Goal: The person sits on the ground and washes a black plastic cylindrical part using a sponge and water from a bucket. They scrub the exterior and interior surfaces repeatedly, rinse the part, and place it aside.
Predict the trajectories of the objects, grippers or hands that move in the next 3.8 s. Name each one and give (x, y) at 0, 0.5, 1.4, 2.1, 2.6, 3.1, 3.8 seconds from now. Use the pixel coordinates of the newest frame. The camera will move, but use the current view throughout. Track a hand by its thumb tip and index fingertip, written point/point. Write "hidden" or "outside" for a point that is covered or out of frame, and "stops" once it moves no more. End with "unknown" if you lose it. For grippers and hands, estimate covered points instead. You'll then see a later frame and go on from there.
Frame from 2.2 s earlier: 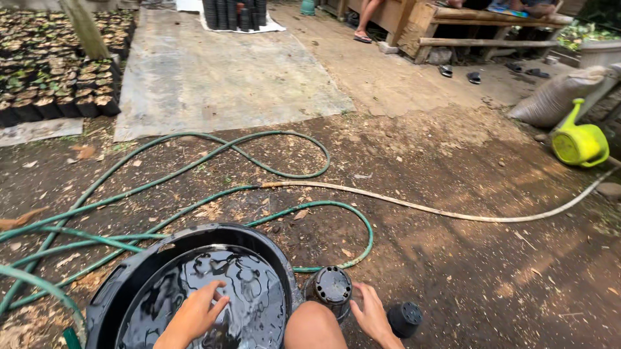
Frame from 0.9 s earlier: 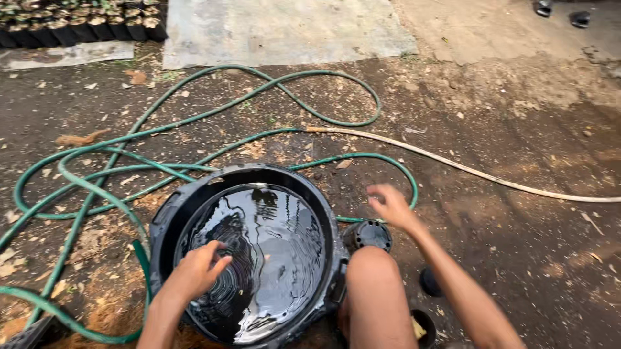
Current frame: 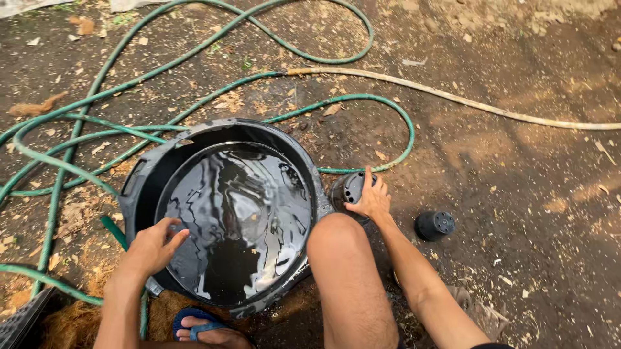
large black plastic plant pot: (351, 192) (379, 125) (27, 213) (170, 206) (191, 187) (221, 204) (223, 215)
left hand: (186, 232)/(177, 222) (190, 223)/(181, 213) (181, 223)/(173, 213) (214, 212)/(207, 206) (145, 197)/(161, 187) (201, 210)/(200, 221) (241, 226)/(247, 232)
right hand: (345, 208)/(372, 165) (406, 117)/(440, 113) (246, 152)/(250, 96) (244, 159)/(249, 131) (247, 177)/(252, 149) (254, 188)/(252, 165) (255, 197)/(248, 174)

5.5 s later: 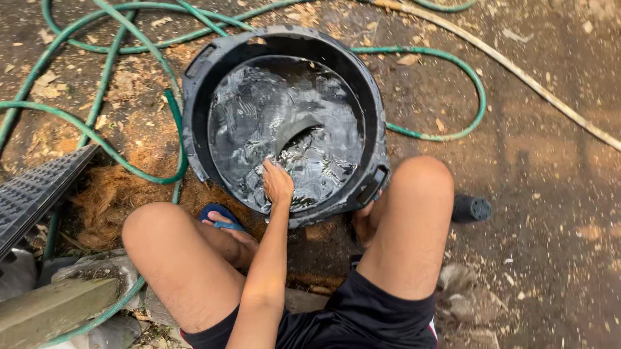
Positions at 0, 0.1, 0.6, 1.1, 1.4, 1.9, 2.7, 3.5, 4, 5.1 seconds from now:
large black plastic plant pot: (296, 136) (296, 135) (291, 136) (296, 131) (304, 128) (292, 126) (267, 128) (299, 149) (299, 126) (301, 126)
yellow sponge: hidden hidden (421, 242) (467, 173) (507, 112) (444, 107) (338, 97) (323, 80) (313, 70) (280, 90)
left hand: (279, 165)/(266, 159) (281, 168)/(267, 161) (280, 165)/(270, 160) (292, 170)/(275, 153) (298, 156)/(275, 139) (279, 157)/(258, 156) (281, 121)/(277, 122) (288, 123)/(285, 118) (269, 94)/(270, 94) (273, 88)/(275, 88)
right hand: (429, 342)/(430, 338) (428, 347)/(429, 344) (422, 244)/(424, 235) (429, 232)/(436, 228) (499, 119)/(507, 105) (320, 175)/(323, 168) (344, 96)/(336, 95) (311, 93)/(320, 88) (311, 69)/(322, 55) (289, 92)/(295, 83)

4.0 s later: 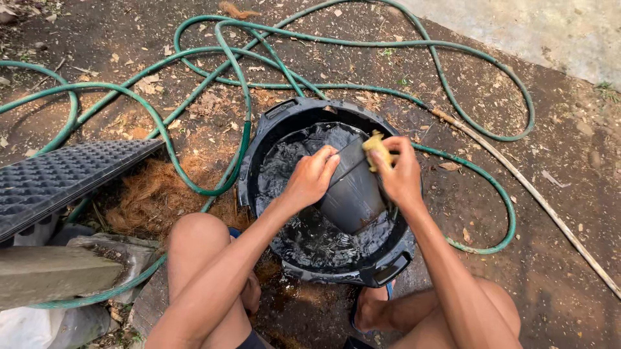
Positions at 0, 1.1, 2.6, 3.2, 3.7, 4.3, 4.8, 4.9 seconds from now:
large black plastic plant pot: (349, 192) (352, 193) (352, 164) (365, 173) (366, 173) (347, 170) (339, 166) (339, 166)
yellow sponge: (376, 151) (347, 158) (353, 160) (392, 145) (396, 146) (368, 159) (342, 176) (363, 158)
left hand: (335, 158)/(334, 157) (341, 155)/(341, 155) (349, 177)/(352, 149) (351, 166)/(353, 148) (353, 153)/(353, 144) (336, 145)/(335, 137) (328, 139)/(322, 137) (326, 138)/(320, 139)
right hand: (375, 151)/(387, 143) (353, 163)/(362, 157) (355, 167)/(360, 156) (384, 147)/(391, 142) (390, 148)/(397, 138) (361, 169)/(370, 163) (352, 182)/(354, 173) (363, 171)/(366, 161)

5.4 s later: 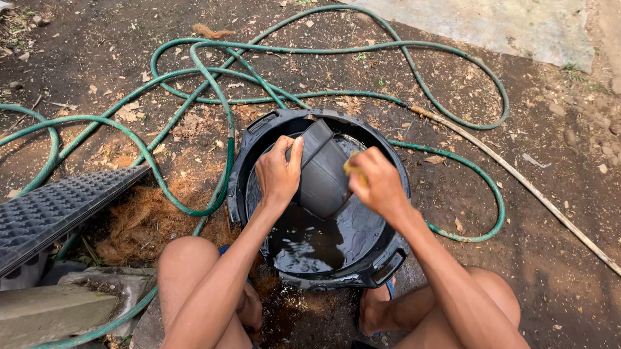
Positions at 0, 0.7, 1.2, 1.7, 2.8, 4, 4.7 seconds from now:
large black plastic plant pot: (320, 172) (313, 164) (304, 176) (311, 184) (312, 170) (329, 180) (339, 184)
yellow sponge: (353, 169) (348, 171) (352, 214) hidden (328, 173) (331, 172) (350, 157)
left hand: (301, 139)/(295, 148) (290, 134)/(286, 144) (276, 144)/(274, 155) (291, 153)/(288, 162) (280, 137)/(279, 158) (304, 146)/(302, 160) (316, 153)/(311, 168)
right hand: (351, 177)/(351, 166) (348, 177)/(348, 166) (347, 206)/(350, 200) (346, 167)/(345, 172) (335, 177)/(336, 173) (333, 181)/(336, 175) (344, 157)/(349, 154)

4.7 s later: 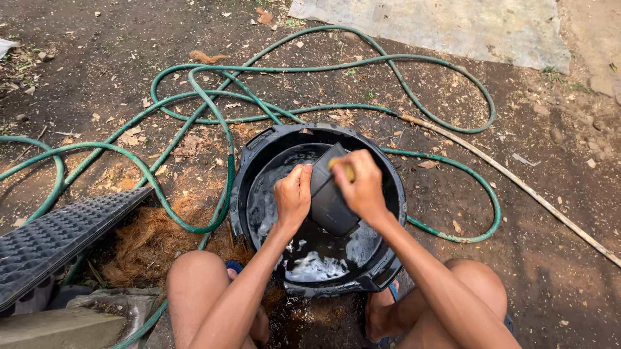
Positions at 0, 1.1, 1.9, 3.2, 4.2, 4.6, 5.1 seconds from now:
large black plastic plant pot: (334, 194) (337, 189) (332, 196) (309, 180) (323, 187) (305, 189) (304, 198)
yellow sponge: (342, 168) (361, 152) (356, 164) (332, 187) hidden hidden (337, 236)
left hand: (310, 166)/(306, 181) (301, 166)/(294, 180) (308, 168)/(300, 184) (283, 163)/(280, 177) (295, 222)/(284, 205) (290, 217)/(285, 217) (302, 191)/(292, 195)
right hand: (337, 168)/(341, 165) (362, 153)/(364, 156) (354, 160)/(358, 157) (332, 189)/(334, 180) (350, 205)/(353, 201) (347, 235)/(347, 230) (339, 234)/(339, 230)

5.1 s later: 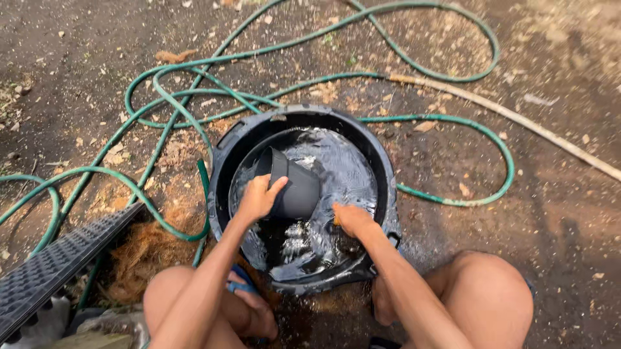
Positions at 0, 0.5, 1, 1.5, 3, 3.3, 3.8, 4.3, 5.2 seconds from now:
large black plastic plant pot: (290, 186) (293, 166) (292, 159) (297, 165) (298, 177) (314, 183) (323, 192) (322, 179) (306, 220)
yellow sponge: (337, 217) (334, 143) (332, 131) (336, 134) (312, 169) (329, 141) (329, 136) (341, 139) (310, 195)
left hand: (285, 180)/(278, 185) (265, 151)/(273, 155) (256, 146)/(268, 150) (260, 147)/(271, 158) (274, 159)/(281, 169) (287, 167)/(293, 175) (302, 180)/(295, 190) (291, 179)/(285, 186) (304, 196)/(305, 188)
right hand: (339, 215)/(339, 211) (330, 144)/(335, 135) (329, 132)/(335, 130) (334, 136)/(340, 131) (309, 173)/(316, 165) (322, 141)/(327, 130) (323, 135)/(330, 131) (345, 138)/(340, 126) (310, 205)/(303, 182)

